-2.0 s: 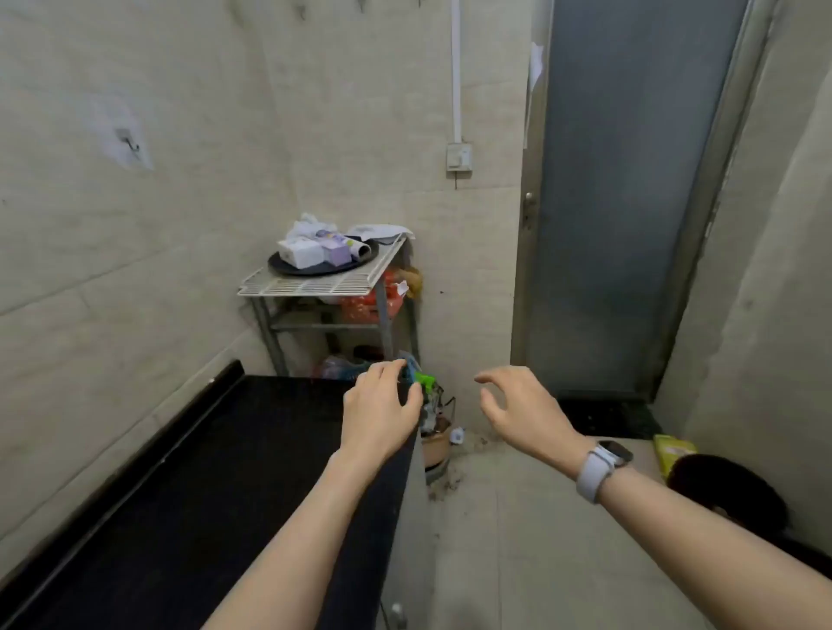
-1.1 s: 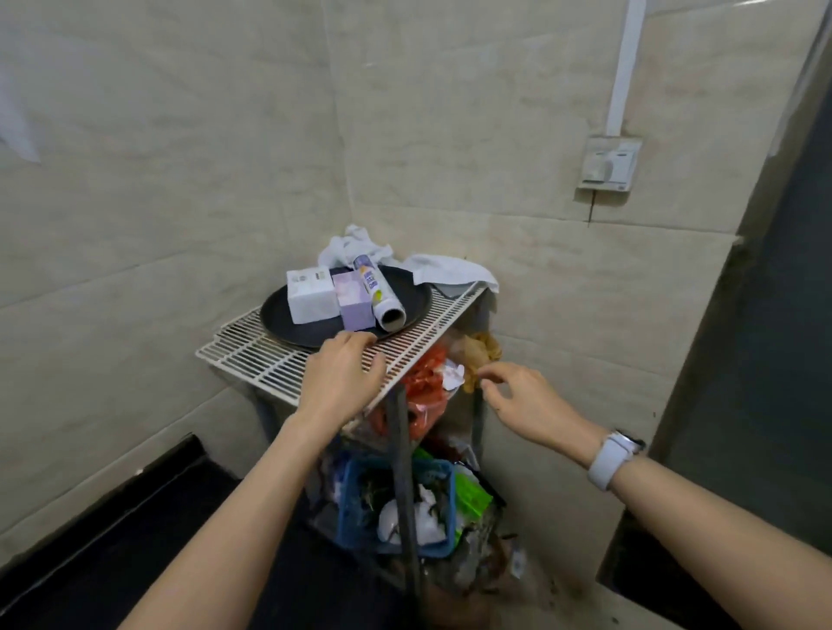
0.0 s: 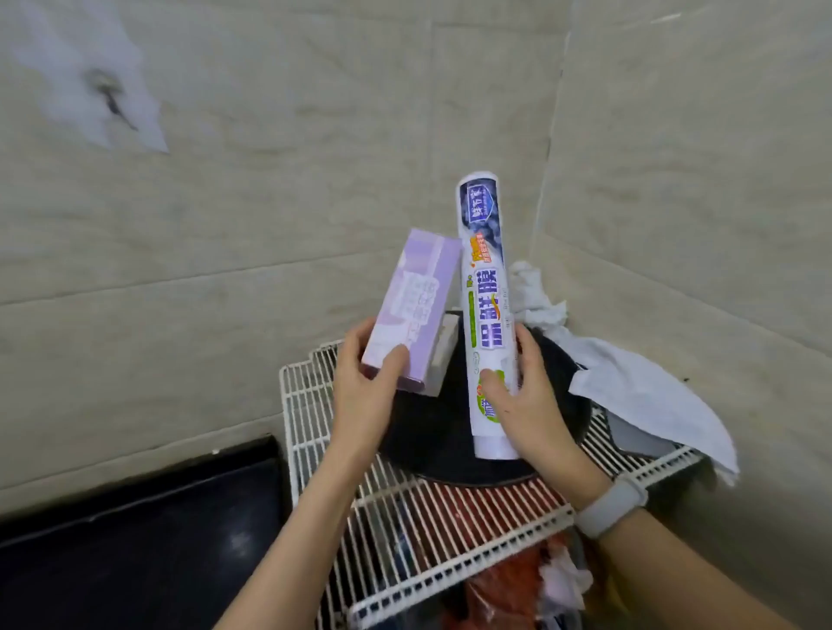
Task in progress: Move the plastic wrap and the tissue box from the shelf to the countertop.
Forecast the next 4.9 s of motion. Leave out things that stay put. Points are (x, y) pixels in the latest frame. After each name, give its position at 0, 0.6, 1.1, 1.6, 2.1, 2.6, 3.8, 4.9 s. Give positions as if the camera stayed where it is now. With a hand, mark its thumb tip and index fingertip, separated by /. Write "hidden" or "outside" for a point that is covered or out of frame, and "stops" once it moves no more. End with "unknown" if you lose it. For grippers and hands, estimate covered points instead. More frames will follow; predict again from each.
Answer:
purple cardboard box: (412, 309) outside outside outside outside outside outside hidden
thick plastic wrap roll: (487, 316) outside outside outside outside outside outside outside
printed paper wrapper of the plastic wrap: (487, 309) outside outside outside outside outside outside outside
full white tissue pack: (439, 353) (439, 353) (439, 353) (439, 353) (413, 345) (415, 352) (102, 627) outside
left hand: (398, 347)/(389, 321) outside outside (66, 523)/(56, 488) (364, 395)/(356, 371) (357, 405)/(347, 375) outside unknown
right hand: (479, 369)/(490, 317) outside outside (141, 476)/(142, 470) (374, 351)/(389, 328) (373, 348)/(403, 327) outside/(134, 579) outside

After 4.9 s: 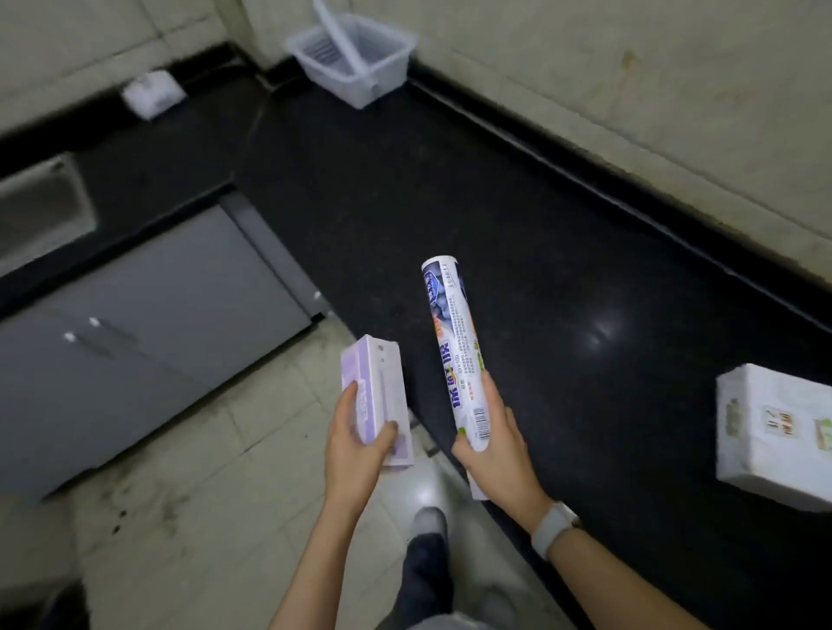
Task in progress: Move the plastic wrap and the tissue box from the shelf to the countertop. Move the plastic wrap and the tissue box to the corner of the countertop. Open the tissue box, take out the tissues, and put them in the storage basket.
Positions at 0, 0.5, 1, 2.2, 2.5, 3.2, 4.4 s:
purple cardboard box: (377, 400) (106, 332) (131, 166) (199, 63) (206, 69) (209, 93) (209, 74)
thick plastic wrap roll: (460, 370) (222, 307) (220, 171) (247, 100) stops
printed paper wrapper of the plastic wrap: (459, 364) (222, 302) (220, 168) (248, 100) stops
left hand: (391, 423)/(358, 380) (159, 354)/(127, 326) (165, 194)/(147, 174) (207, 102)/(213, 80) (222, 98)/(225, 68) (227, 119)/(242, 94) (218, 97)/(225, 74)
right hand: (458, 436)/(485, 367) (240, 358)/(250, 302) (226, 207)/(240, 166) (223, 61)/(233, 57) (228, 85)/(234, 79) (230, 100)/(244, 94) (223, 94)/(227, 85)

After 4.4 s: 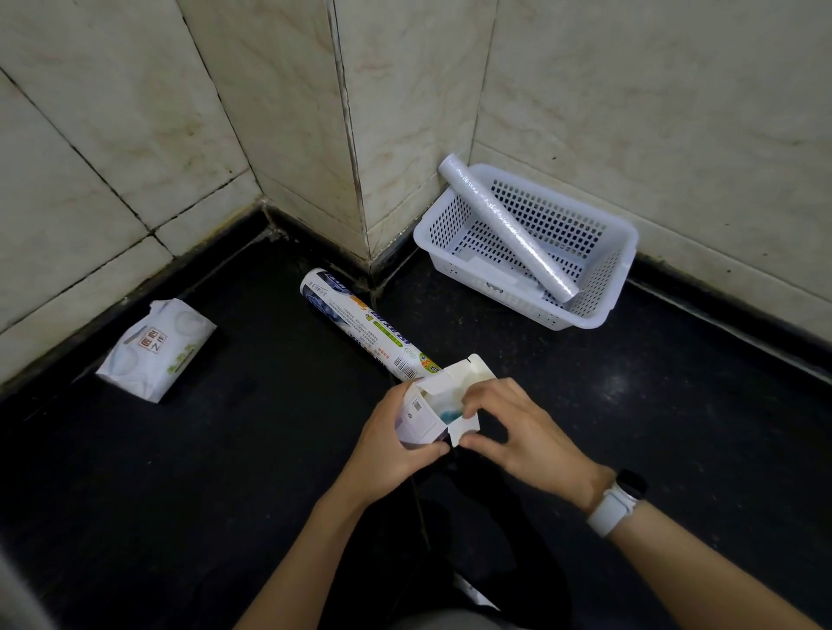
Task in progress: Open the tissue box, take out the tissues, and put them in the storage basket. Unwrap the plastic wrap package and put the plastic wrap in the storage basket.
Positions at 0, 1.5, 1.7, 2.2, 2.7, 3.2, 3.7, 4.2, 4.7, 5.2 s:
purple cardboard box: (432, 409) (425, 437) (423, 438) (414, 433) (409, 432) (380, 447) (404, 462) stops
folded plastic bundle with blue stripe: (450, 412) hidden hidden (463, 443) (477, 435) (534, 340) (497, 246) (500, 255) (498, 243) (507, 253)
left hand: (451, 447)/(434, 379) (472, 465)/(459, 401) (472, 466)/(467, 409) (457, 461)/(453, 404) (458, 451)/(446, 390) (466, 442)/(454, 374) (469, 265)/(462, 234) (468, 268)/(459, 245) (440, 270)/(436, 247) (348, 352)/(339, 334)
right hand: (459, 437)/(455, 410) (472, 447)/(466, 452) (467, 452)/(460, 451) (469, 434)/(459, 439) (472, 442)/(469, 432) (573, 350)/(567, 345) (527, 252)/(531, 253) (529, 259)/(530, 268) (515, 257)/(514, 245) (395, 372)/(404, 329)

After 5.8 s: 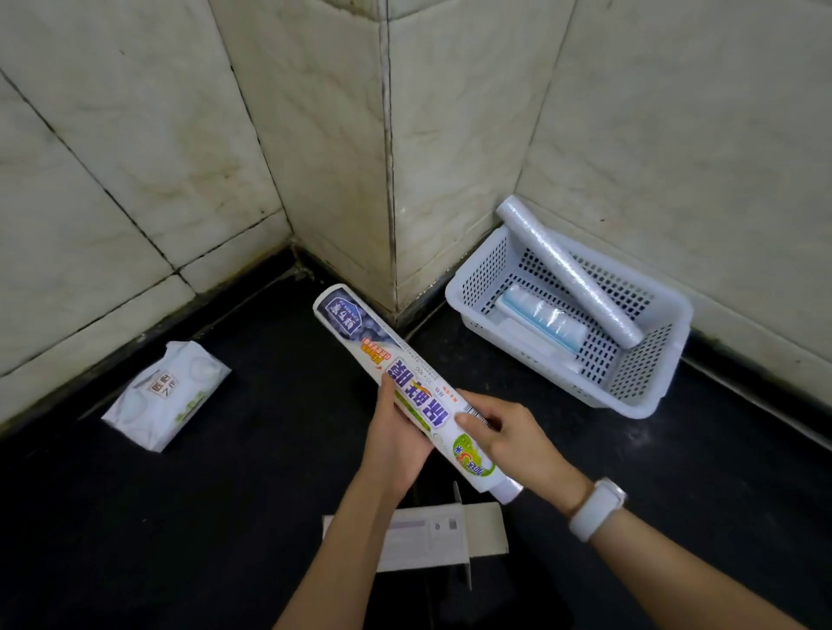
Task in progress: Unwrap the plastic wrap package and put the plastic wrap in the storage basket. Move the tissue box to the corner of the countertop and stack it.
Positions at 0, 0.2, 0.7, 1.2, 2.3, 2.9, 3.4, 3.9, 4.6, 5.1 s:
thick plastic wrap roll: (415, 392) (432, 385) (465, 429) (428, 436) (451, 369) (540, 272) (539, 279) (544, 264) stops
printed paper wrapper of the plastic wrap: (411, 388) (428, 380) (485, 409) (511, 366) (502, 400) stops
left hand: (395, 370)/(423, 362) (428, 380)/(417, 349) (458, 403)/(435, 375) (440, 393)/(436, 389) (481, 363)/(458, 331) (507, 331)/(502, 305) (505, 335)/(501, 306) (637, 566)/(644, 529) outside outside
right hand: (455, 416)/(444, 390) (471, 417)/(462, 383) (487, 436)/(472, 399) (578, 383)/(564, 367) (487, 419)/(482, 367) (577, 319)/(585, 292) (582, 324)/(601, 290) outside/(708, 608) outside outside

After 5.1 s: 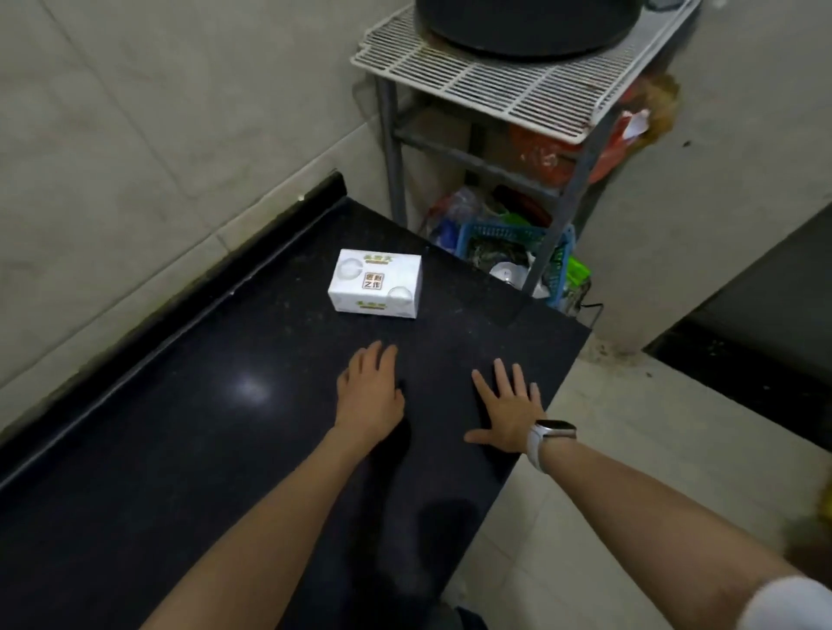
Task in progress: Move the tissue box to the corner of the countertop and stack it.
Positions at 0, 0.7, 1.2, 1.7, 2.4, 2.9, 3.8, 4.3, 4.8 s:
full white tissue pack: (376, 283) (380, 280) (383, 378) outside hidden hidden hidden hidden hidden
left hand: (398, 384)/(388, 340) (388, 310)/(390, 261) (418, 404)/(386, 345) outside/(216, 607) unknown
right hand: (462, 433)/(473, 367) (465, 428)/(476, 357) (467, 427)/(477, 357) outside/(249, 583) unknown

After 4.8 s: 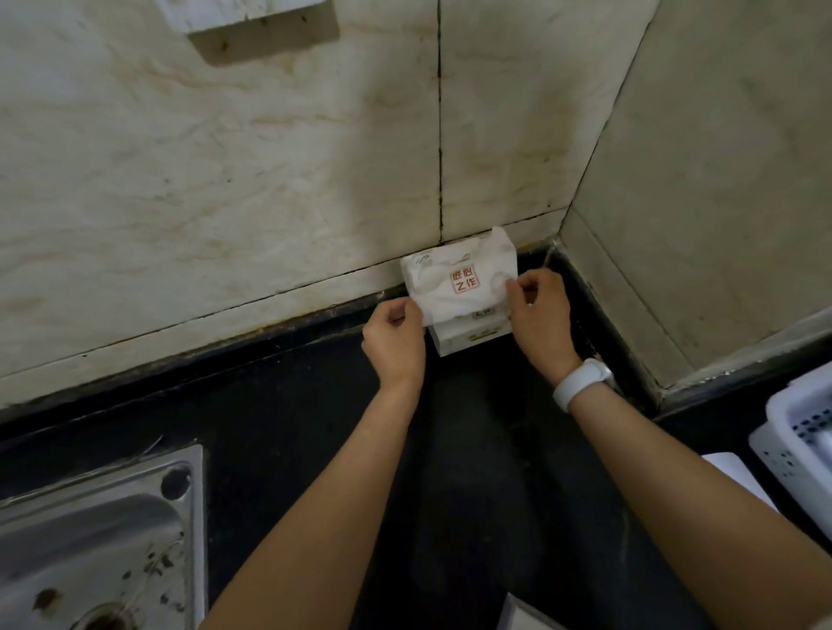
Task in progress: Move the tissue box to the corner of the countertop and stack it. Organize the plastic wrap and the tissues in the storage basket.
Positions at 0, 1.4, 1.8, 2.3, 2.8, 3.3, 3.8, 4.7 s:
left hand: (412, 306)/(417, 302) outside outside outside outside outside outside outside
right hand: (509, 282)/(512, 286) outside outside outside outside outside outside outside

